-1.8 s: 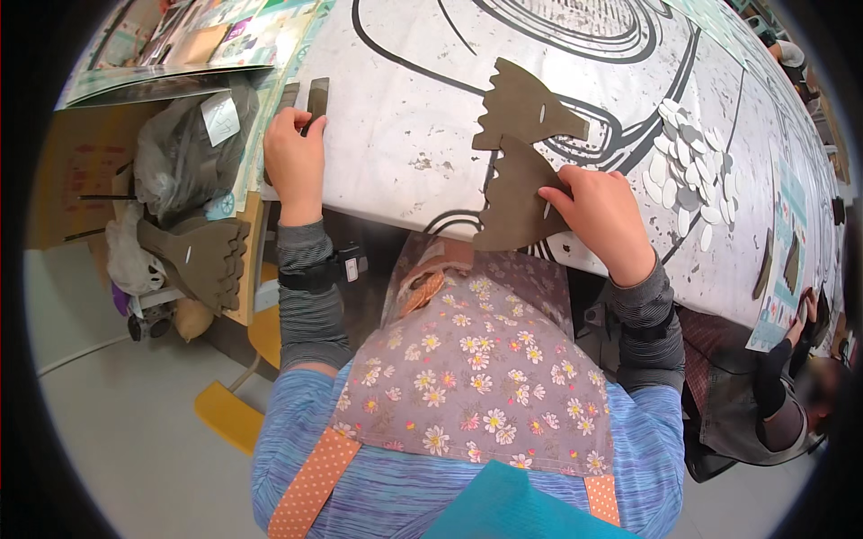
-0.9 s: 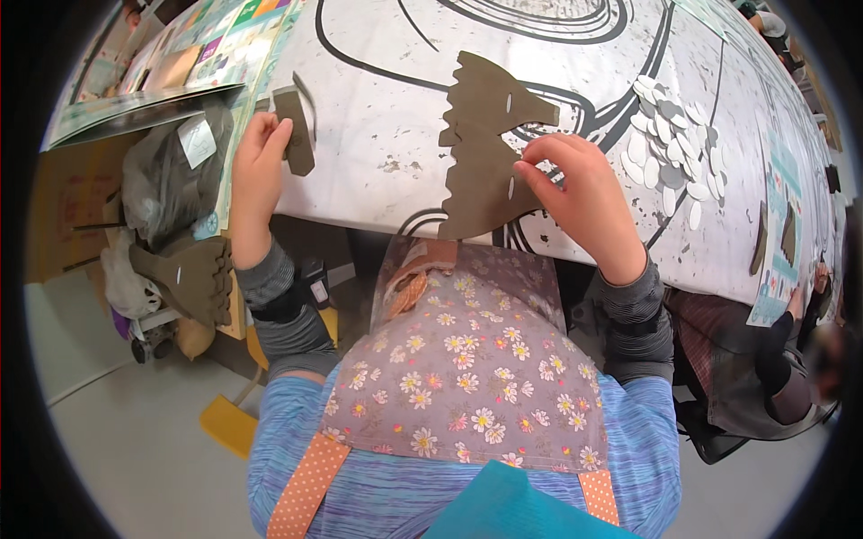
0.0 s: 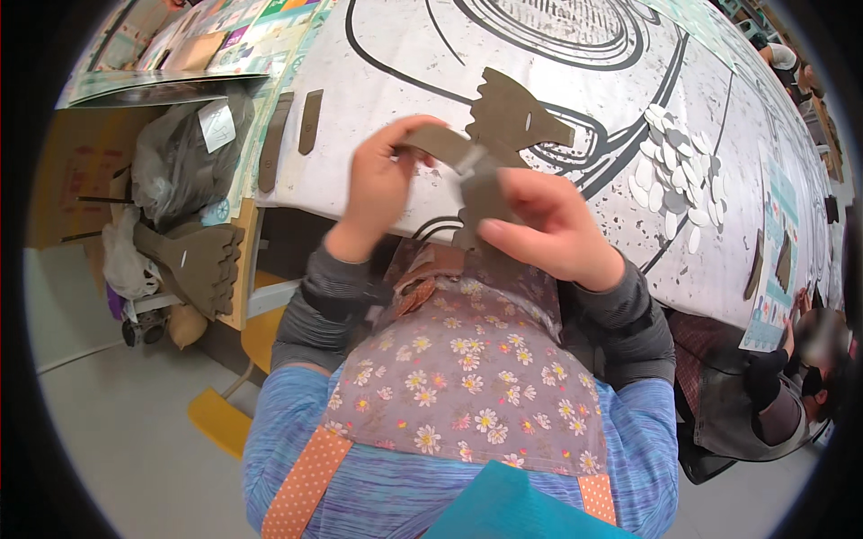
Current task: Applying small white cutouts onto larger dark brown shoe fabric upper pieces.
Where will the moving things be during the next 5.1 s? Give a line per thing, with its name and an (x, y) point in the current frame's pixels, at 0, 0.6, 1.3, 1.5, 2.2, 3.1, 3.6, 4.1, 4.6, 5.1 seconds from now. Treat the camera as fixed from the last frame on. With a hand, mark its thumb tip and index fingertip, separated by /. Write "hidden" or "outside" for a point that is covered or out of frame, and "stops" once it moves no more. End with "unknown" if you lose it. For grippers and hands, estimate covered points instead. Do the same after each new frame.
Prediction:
dark brown fan-shaped shoe upper: (483, 202) (483, 202) (503, 168) (502, 162) stops
dark brown fabric strip: (483, 202) (651, 204) (595, 228) (589, 230) stops
dark brown fabric strip: (438, 143) (308, 122) (305, 128) stops
left hand: (423, 143)/(436, 128) (303, 129)/(283, 130) (529, 232)/(553, 214) (524, 231)/(549, 215) (529, 231)/(549, 217) (530, 227)/(551, 217) (529, 229)/(551, 218) (529, 229)/(554, 219) stops
right hand: (484, 229)/(467, 212) (647, 195)/(651, 187) (586, 245)/(597, 224) (580, 246)/(592, 224) (579, 245)/(592, 229) (580, 249)/(592, 231) unknown

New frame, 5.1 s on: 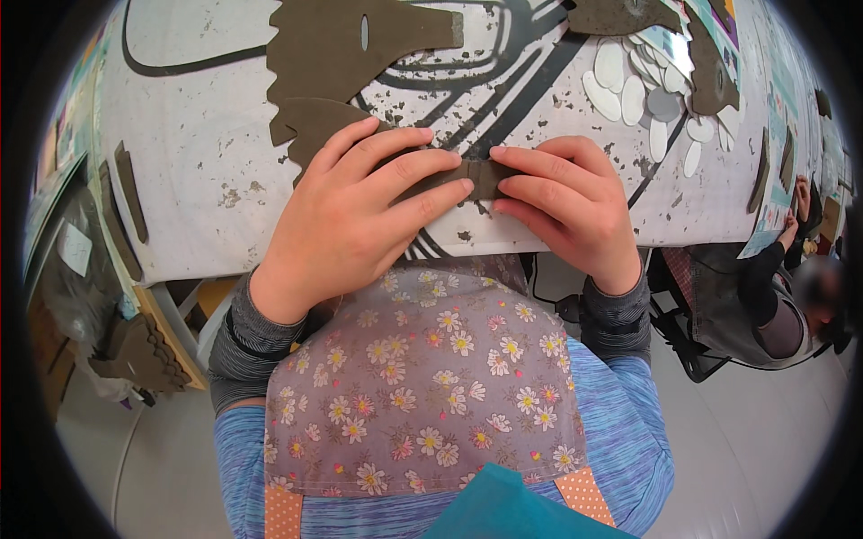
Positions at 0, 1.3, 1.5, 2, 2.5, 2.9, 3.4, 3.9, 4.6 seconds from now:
dark brown fan-shaped shoe upper: (324, 129) (323, 135) (323, 134) (322, 133) (325, 133) (328, 140) (374, 178) (357, 136) (470, 220)
dark brown fabric strip: (512, 181) (516, 180) (517, 180) (518, 181) (524, 181) (524, 183) (524, 183) (532, 166) outside
left hand: (418, 204)/(461, 183) (410, 204)/(452, 179) (409, 206)/(457, 181) (409, 210)/(470, 177) (414, 209)/(476, 178) (422, 218)/(472, 209) (254, 137)/(239, 105) (407, 195)/(428, 176) (516, 158)/(488, 147)
right hand: (504, 206)/(514, 185) (511, 204)/(507, 183) (514, 206)/(498, 184) (511, 206)/(502, 183) (518, 188)/(506, 168) (537, 177)/(527, 152) (654, 141)/(665, 124) (478, 247)/(478, 213) (557, 188)/(544, 156)

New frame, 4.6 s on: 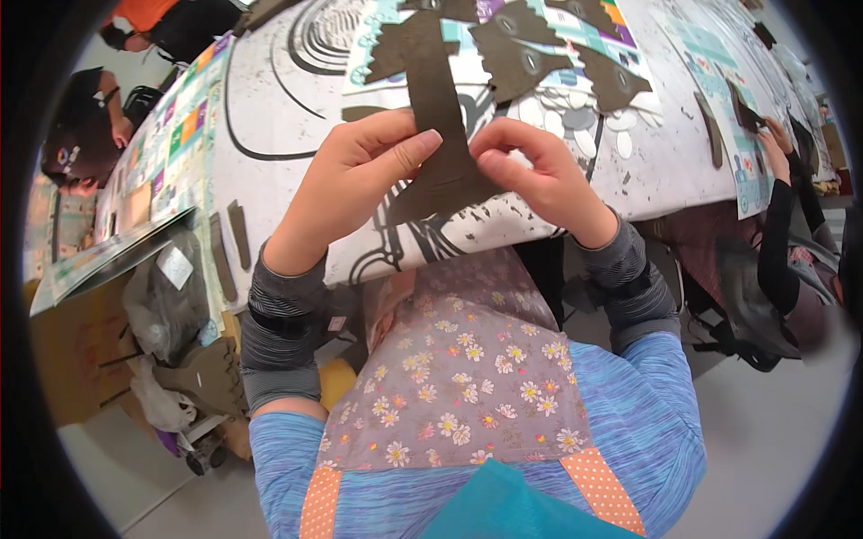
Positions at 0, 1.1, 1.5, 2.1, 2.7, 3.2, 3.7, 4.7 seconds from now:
dark brown fan-shaped shoe upper: (442, 186) (389, 243) (402, 302) (399, 305) (428, 329) (413, 297) (429, 321) (420, 314)
dark brown fabric strip: (430, 74) (305, 99) (236, 172) (235, 196) (250, 264) (283, 179) (276, 288) (284, 201)
left hand: (434, 138)/(436, 149) (300, 82)/(325, 92) (329, 206)/(329, 189) (317, 213)/(304, 200) (339, 272)/(326, 249) (344, 226)/(343, 206) (366, 274)/(363, 258) (355, 251)/(349, 236)
right hand: (476, 160)/(476, 158) (352, 175)/(368, 191) (359, 227)/(382, 251) (360, 229)/(385, 251) (374, 240)/(367, 270) (382, 230)/(381, 239) (391, 245)/(395, 268) (397, 254)/(396, 252)

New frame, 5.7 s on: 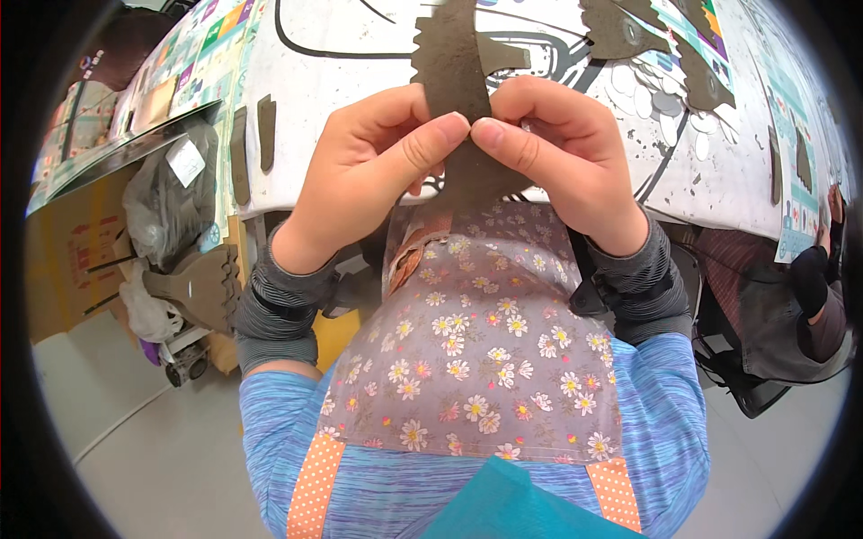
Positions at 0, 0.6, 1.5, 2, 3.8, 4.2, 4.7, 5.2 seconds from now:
dark brown fan-shaped shoe upper: (483, 182) (469, 178) (475, 182) (465, 174) (93, 321) (115, 299) (225, 298) (220, 272)
dark brown fabric strip: (456, 61) (423, 80) (422, 81) (426, 79) hidden (42, 253) (140, 289) (158, 273)
left hand: (457, 123)/(442, 153) (429, 105)/(421, 114) (445, 147)/(450, 112) (438, 118)/(407, 87) unknown
right hand: (477, 136)/(487, 140) (498, 97)/(499, 94) (520, 162)/(514, 151) (497, 177)/(499, 127) (227, 240)/(202, 218) (226, 230)/(223, 237) (400, 214)/(403, 221) (451, 158)/(448, 169)

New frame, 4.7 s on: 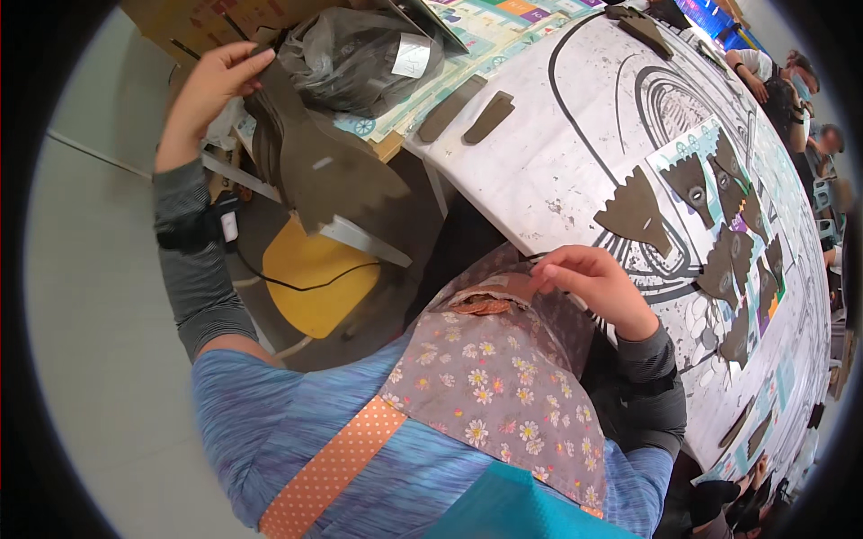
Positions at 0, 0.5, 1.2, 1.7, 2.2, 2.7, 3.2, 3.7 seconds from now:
dark brown fan-shaped shoe upper: (337, 178) (317, 152) (319, 160) (311, 157) stops
dark brown fan-shaped shoe upper: (636, 214) (636, 214) (636, 214) (636, 214) (613, 221) (609, 234) (646, 213) (615, 242)
dark brown fabric strip: (274, 84) (271, 92) (273, 96) (274, 99) stops
dark brown fabric strip: (488, 117) (488, 117) (488, 117) (488, 117) (495, 109) (500, 113) (659, 237) (699, 316)
left hand: (264, 56)/(265, 65) (260, 72)/(258, 80) (312, 129)/(312, 110) (373, 133)/(378, 101) (496, 132)/(486, 113) (490, 121)/(482, 119) (646, 228)/(658, 257) (604, 271)/(633, 242)
right hand: (544, 271)/(533, 275) (591, 267)/(580, 271) (619, 286)/(608, 284) (673, 249)/(681, 246) (625, 235)/(646, 220) (622, 233)/(634, 219) (655, 255)/(669, 239) (702, 309)/(707, 302)

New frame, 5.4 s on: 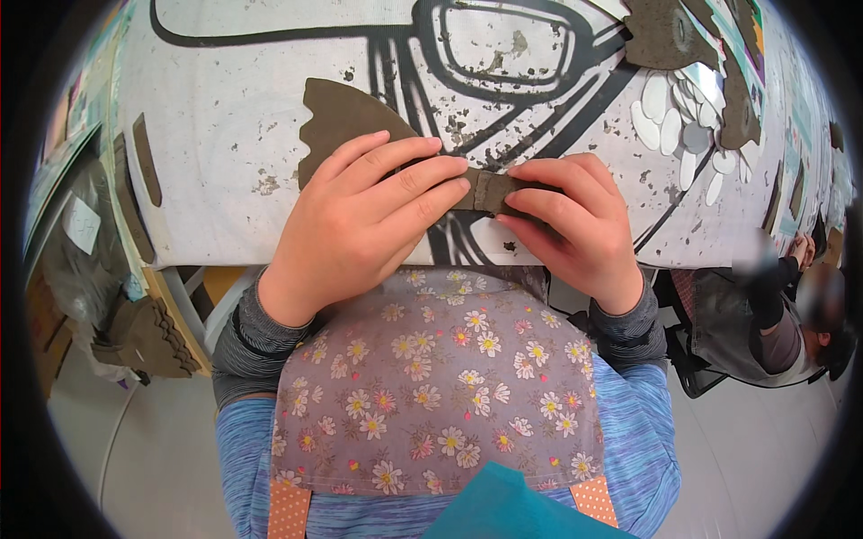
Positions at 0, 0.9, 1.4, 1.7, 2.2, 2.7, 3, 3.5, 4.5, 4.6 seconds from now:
left hand: (419, 207)/(452, 183) (426, 211)/(463, 189) (420, 198)/(463, 169) (419, 208)/(461, 183) (419, 208)/(461, 183) (418, 209)/(462, 182) (415, 210)/(456, 187) (412, 209)/(458, 184) (411, 210)/(476, 184) (405, 212)/(467, 186)
right hand: (511, 220)/(521, 196) (505, 220)/(511, 205) (516, 208)/(515, 187) (511, 217)/(513, 197) (509, 223)/(514, 198) (508, 225)/(509, 200) (506, 224)/(505, 196) (519, 223)/(489, 192) (509, 221)/(512, 198) (510, 220)/(514, 199)

